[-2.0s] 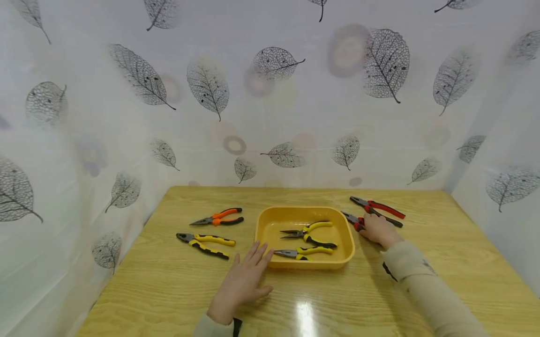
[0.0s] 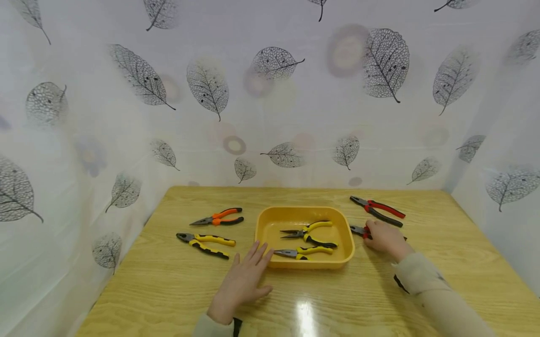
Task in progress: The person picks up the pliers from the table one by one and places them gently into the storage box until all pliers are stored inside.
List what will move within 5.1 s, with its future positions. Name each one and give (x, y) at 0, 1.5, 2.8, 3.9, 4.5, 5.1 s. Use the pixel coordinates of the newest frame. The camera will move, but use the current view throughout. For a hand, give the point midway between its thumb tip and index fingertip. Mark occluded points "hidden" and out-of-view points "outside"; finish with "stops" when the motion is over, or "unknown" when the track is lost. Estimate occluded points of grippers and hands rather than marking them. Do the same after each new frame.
red and black combination pliers: (366, 233) (372, 240) (373, 239) (375, 226) (368, 226) (357, 227)
right hand: (365, 235) (372, 243) (376, 244) (380, 232) (374, 233) (362, 232)

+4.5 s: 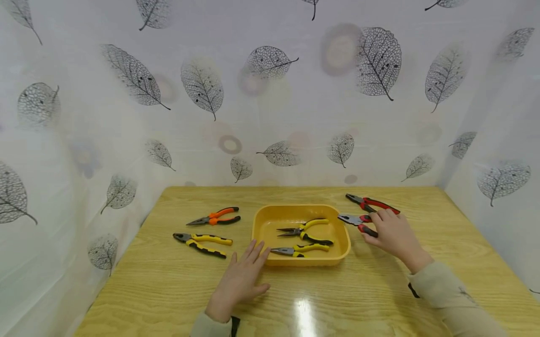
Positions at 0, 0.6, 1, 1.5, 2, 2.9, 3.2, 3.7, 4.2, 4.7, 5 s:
red and black combination pliers: (364, 223) (353, 224) (341, 225) (326, 225) (313, 230) (298, 239) (297, 241) (297, 246) stops
right hand: (369, 230) (357, 229) (346, 229) (331, 229) (318, 233) (301, 241) (300, 244) (300, 248) stops

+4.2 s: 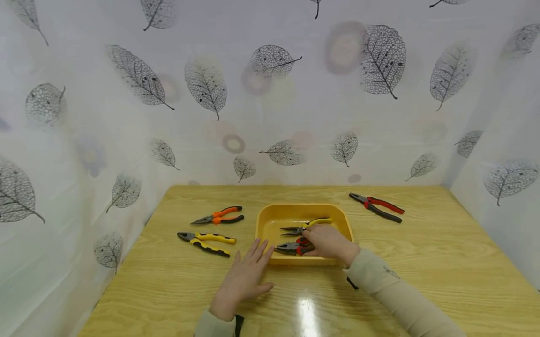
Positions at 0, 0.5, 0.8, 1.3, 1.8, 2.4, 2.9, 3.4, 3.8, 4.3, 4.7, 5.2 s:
right hand: (305, 250) (306, 252) (305, 251) (305, 249) (309, 239) (319, 234) (328, 232) (336, 228) (340, 226) (342, 225) (344, 223) (350, 217)

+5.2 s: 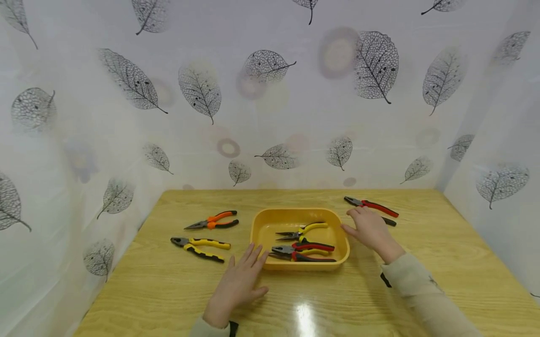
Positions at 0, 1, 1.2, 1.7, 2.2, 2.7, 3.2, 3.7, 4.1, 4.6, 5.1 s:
red and black combination pliers: (365, 205) (364, 207) (365, 207) (366, 207) (365, 210) (366, 215) (365, 215) (365, 216) (367, 217) (366, 215) (363, 212)
right hand: (345, 221) (365, 210) (367, 211) (370, 213) (370, 214) (372, 218) (366, 219) (366, 221) (370, 220) (371, 219) (367, 217)

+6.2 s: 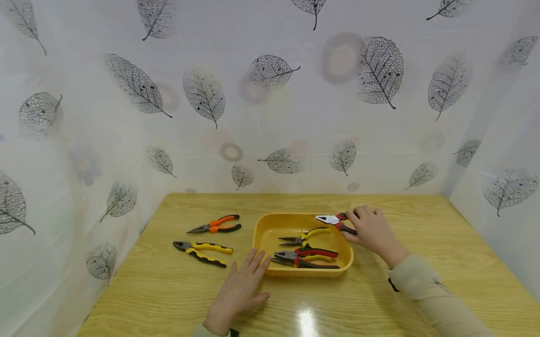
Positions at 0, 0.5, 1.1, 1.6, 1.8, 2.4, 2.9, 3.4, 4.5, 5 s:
red and black combination pliers: (340, 221) (325, 225) (311, 230) (305, 233) stops
right hand: (344, 223) (329, 229) (313, 233) (308, 236) (307, 236) stops

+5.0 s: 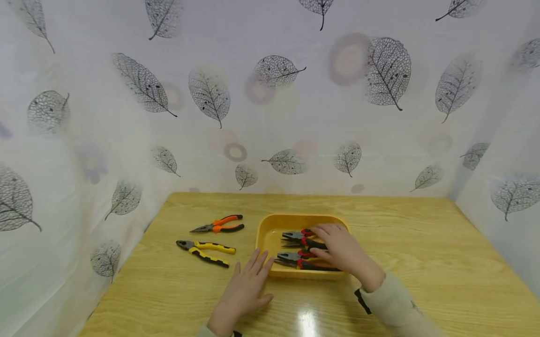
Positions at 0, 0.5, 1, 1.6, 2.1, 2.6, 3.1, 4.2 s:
right hand: (310, 241) (315, 253) (325, 261) (327, 271) (327, 279) unknown

